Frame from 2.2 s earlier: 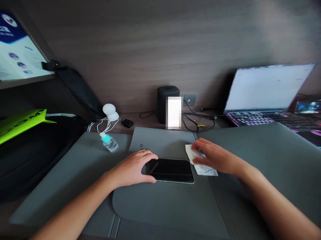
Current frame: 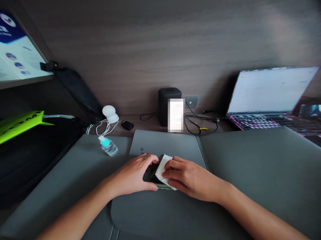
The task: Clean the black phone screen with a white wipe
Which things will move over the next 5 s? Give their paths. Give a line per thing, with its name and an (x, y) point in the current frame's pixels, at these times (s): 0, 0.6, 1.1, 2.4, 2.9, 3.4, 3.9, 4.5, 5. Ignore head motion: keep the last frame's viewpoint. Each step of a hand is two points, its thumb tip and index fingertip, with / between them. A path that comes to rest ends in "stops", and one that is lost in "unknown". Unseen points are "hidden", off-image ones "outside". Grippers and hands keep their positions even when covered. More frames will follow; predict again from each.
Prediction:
white wipe: (166, 171) (162, 171) (166, 173) (174, 172) (179, 169) (184, 175) (190, 179) stops
black smartphone: (154, 175) (151, 175) (154, 177) (166, 179) (169, 178) stops
left hand: (154, 190)/(159, 165) (155, 189)/(159, 168) (154, 189)/(157, 172) (154, 188)/(157, 174) stops
right hand: (171, 181)/(163, 180) (168, 192)/(163, 183) (169, 191)/(165, 183) (175, 183)/(175, 183) (180, 177)/(182, 182) (183, 176)/(184, 182) (185, 179)/(186, 185) (182, 179)/(184, 184) (184, 181)/(183, 185)

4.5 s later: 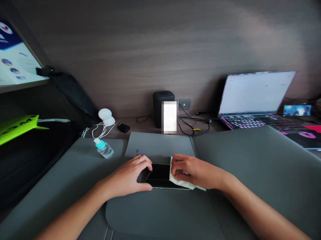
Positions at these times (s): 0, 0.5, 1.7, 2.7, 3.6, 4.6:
white wipe: (181, 177) (179, 178) (176, 184) (173, 183) (166, 176) (169, 178)
black smartphone: (162, 176) (162, 177) (157, 176) stops
left hand: (149, 186)/(152, 173) (149, 187)/(151, 174) (149, 188)/(144, 179) (150, 189)/(141, 185) stops
right hand: (174, 177)/(176, 182) (176, 179)/(175, 182) (166, 179)/(168, 181) (162, 175)/(164, 179) (162, 174)/(162, 179) (165, 178)/(165, 181)

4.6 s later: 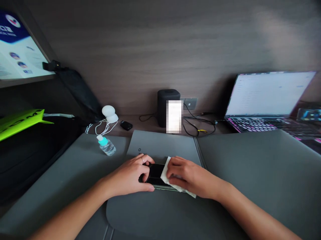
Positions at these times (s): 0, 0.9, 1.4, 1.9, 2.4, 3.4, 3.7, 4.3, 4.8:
white wipe: (172, 179) (172, 183) (167, 170) (164, 173) (161, 172) (162, 175) (167, 180) (178, 181) (181, 187)
black smartphone: (157, 176) (156, 175) (158, 178) (153, 175) (152, 174) (150, 176) (151, 175) (159, 176) (159, 175)
right hand: (167, 178)/(167, 182) (168, 182)/(168, 186) (167, 177)/(164, 181) (166, 189)/(163, 187) (165, 191)/(163, 185) (165, 188)/(162, 185) (167, 182)/(163, 185) (172, 176)/(170, 180) (177, 184)/(176, 189)

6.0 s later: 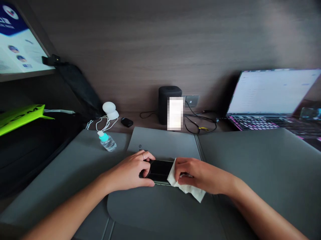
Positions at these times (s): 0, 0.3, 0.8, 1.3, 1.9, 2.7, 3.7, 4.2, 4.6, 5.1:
white wipe: (184, 183) (183, 183) (185, 183) (175, 175) (169, 179) (175, 177) (166, 175) (167, 173) (169, 171) (175, 179)
black smartphone: (162, 172) (161, 172) (163, 172) (157, 173) (152, 170) (157, 173) (152, 172) (153, 173) (157, 174) (158, 171)
right hand: (180, 177)/(180, 184) (180, 177)/(181, 183) (177, 178)/(178, 183) (171, 173)/(171, 178) (167, 176)/(166, 181) (168, 172)/(168, 177) (165, 178)/(162, 179) (169, 171)/(166, 176) (170, 171)/(167, 175) (173, 173)/(170, 178)

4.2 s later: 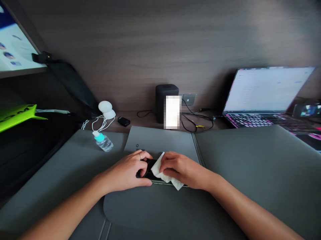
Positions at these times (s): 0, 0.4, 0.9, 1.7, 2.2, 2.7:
white wipe: (165, 172) (167, 170) (173, 177) (170, 180) (175, 175) (170, 181)
right hand: (166, 170)/(163, 175) (167, 169)/(165, 174) (170, 172)/(168, 177) (171, 176)/(169, 181) (173, 172)/(170, 177) (169, 174)/(167, 179)

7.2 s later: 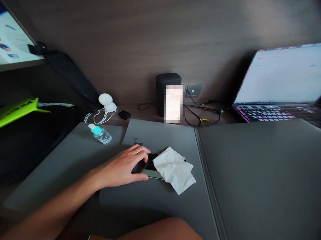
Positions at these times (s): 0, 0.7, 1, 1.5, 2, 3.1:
white wipe: (174, 169) (174, 169) (166, 180) (167, 183) (172, 180) (170, 181)
left hand: (145, 174)/(144, 166) (140, 176)/(142, 166) (142, 179)/(142, 164) (140, 179)/(142, 167) stops

